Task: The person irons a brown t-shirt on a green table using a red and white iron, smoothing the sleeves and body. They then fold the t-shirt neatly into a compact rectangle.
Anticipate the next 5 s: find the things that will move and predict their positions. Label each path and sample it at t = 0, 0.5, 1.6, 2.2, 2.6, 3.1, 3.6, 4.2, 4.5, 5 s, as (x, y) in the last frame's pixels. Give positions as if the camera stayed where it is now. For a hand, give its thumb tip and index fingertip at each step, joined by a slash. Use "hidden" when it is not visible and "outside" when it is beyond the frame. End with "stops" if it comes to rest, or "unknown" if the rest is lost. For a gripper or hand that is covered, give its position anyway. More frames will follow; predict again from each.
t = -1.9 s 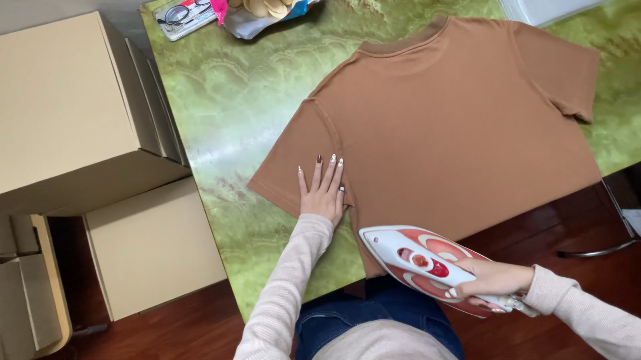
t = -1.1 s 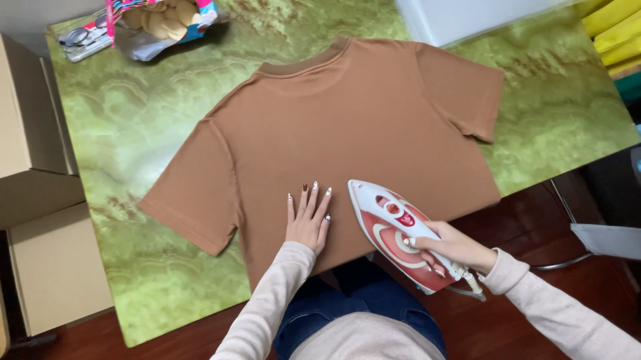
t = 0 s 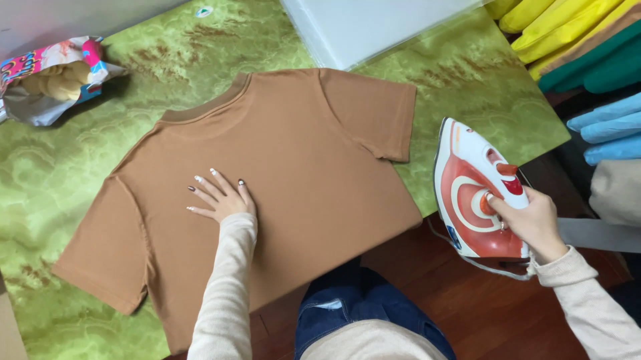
red and white iron: (481, 198) (496, 124) (514, 142) (517, 135) (524, 123) (496, 134) stops
brown t-shirt: (260, 195) (260, 195) (260, 195) (260, 195) (260, 195) (260, 195) (260, 195) (266, 190) (265, 186) (260, 161)
left hand: (240, 184)/(212, 172) (301, 125)/(283, 103) (322, 107)/(314, 84) (315, 153)/(309, 127) (288, 192)/(280, 168) (226, 238)/(204, 221) (204, 211)/(185, 190) (178, 159)/(162, 140) (177, 156)/(161, 136) (165, 127)/(149, 108)
right hand: (491, 201)/(497, 203) (507, 134)/(513, 133) (494, 157)/(519, 143) (504, 149)/(511, 143) (499, 149)/(510, 154) (425, 170)/(451, 153) (368, 106)/(372, 101) (349, 90)/(372, 74) (367, 74)/(374, 74) (352, 37)/(365, 35)

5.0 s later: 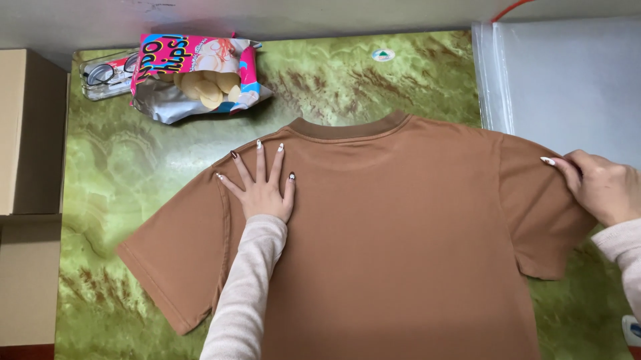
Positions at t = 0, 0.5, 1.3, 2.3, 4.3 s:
brown t-shirt: (369, 245) (362, 212) (369, 202) (359, 217) (359, 217)
left hand: (290, 177)/(282, 148) (284, 139)/(275, 112) (207, 119)/(202, 116) (190, 87)/(185, 92) outside
right hand: (552, 161)/(569, 165) (531, 120)/(548, 125) (511, 119)/(524, 104) (427, 142)/(434, 122) (430, 141)/(438, 122)

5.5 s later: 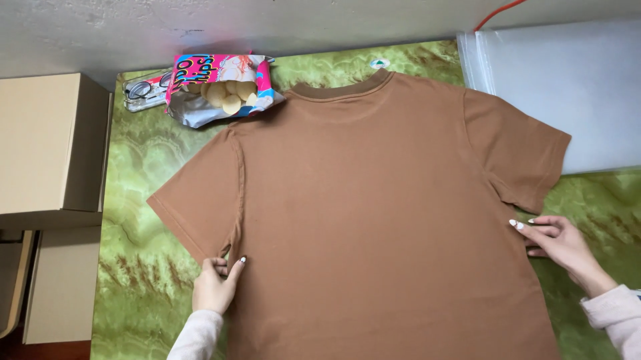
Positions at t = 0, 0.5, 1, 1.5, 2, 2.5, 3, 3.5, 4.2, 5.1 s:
brown t-shirt: (371, 230) (372, 228) (373, 222) (366, 201) (365, 205) stops
left hand: (241, 261)/(224, 266) (241, 245)/(246, 247) (220, 227)/(224, 226) (211, 172)/(213, 172) (241, 173)/(234, 157) (275, 192)/(265, 168) (277, 196)/(266, 166) (444, 185)/(467, 166) (486, 180)/(507, 159) (523, 313)/(538, 273)
right hand: (519, 224)/(533, 223) (514, 209)/(502, 208) (530, 188)/(523, 182) (517, 135)/(514, 132) (496, 132)/(497, 119) (447, 159)/(447, 134) (517, 184)/(520, 167) (549, 319)/(565, 315) outside (549, 355)/outside

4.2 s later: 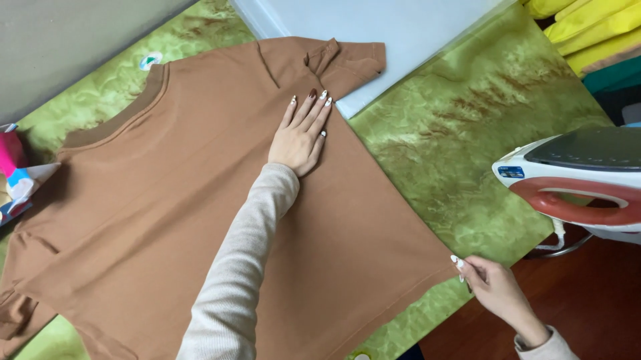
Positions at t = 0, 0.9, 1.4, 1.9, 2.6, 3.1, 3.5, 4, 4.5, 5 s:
red and white iron: (581, 185) (581, 185) (581, 185) (581, 185) (581, 185) (581, 185) (581, 185) (586, 180) (556, 168) (336, 318)
brown t-shirt: (230, 220) (226, 223) (229, 248) stops
left hand: (322, 134)/(330, 102) (408, 249)/(406, 203) (496, 262)/(495, 291) (425, 190)/(430, 195) (336, 112)/(338, 111) (338, 177)/(345, 171) (340, 217)/(346, 211) (304, 283)/(323, 281) outside/(209, 359) outside
right hand: (461, 266)/(464, 284) (455, 263)/(463, 275) (447, 174)/(441, 190) (430, 145)/(422, 161) (380, 207)/(373, 205) (371, 231)/(371, 244) (538, 251)/(533, 258) (558, 216)/(584, 202) (560, 203)/(569, 196) (355, 328)/(360, 309)

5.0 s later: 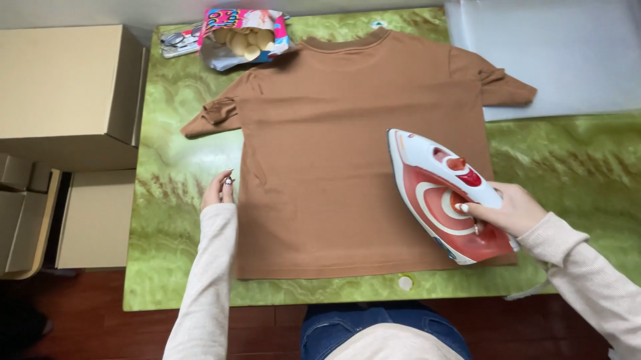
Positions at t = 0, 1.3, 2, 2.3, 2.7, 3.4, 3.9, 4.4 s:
red and white iron: (449, 198) (268, 151) (281, 219) (279, 224) (260, 166) (264, 221) (258, 239) (251, 148)
left hand: (226, 186)/(229, 173) (246, 139)/(248, 125) (257, 154)/(249, 123) (257, 156)/(246, 124) (235, 141)/(248, 138) (253, 173)/(250, 141) (246, 156)/(247, 140) (230, 129)/(241, 122)
right hand: (460, 209)/(464, 206) (303, 180)/(312, 170) (318, 266)/(318, 246) (320, 268)/(315, 250) (294, 193)/(304, 184) (298, 258)/(307, 244) (302, 280)/(302, 264) (278, 168)/(292, 160)

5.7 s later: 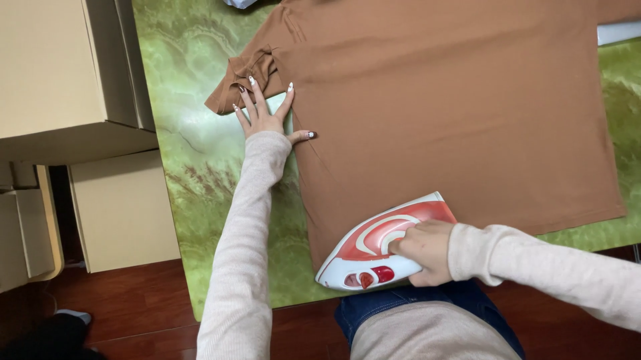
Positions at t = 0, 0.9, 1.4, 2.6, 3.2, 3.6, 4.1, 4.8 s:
red and white iron: (387, 247) (391, 146) (402, 220) (406, 114) (423, 216) (427, 188) (429, 92) (441, 201)
left hand: (315, 134)/(293, 87) (308, 114)/(304, 101) (321, 136)/(306, 95) (330, 97)/(338, 85) (354, 115)/(347, 87) (348, 107)/(343, 84) (339, 101)/(352, 83) (368, 118)/(362, 89)
right hand: (415, 277)/(405, 258) (408, 167)/(408, 152) (425, 252)/(415, 231) (418, 126)/(415, 110) (446, 248)/(435, 227) (450, 221)/(436, 193) (445, 105)/(442, 85) (467, 231)/(453, 210)

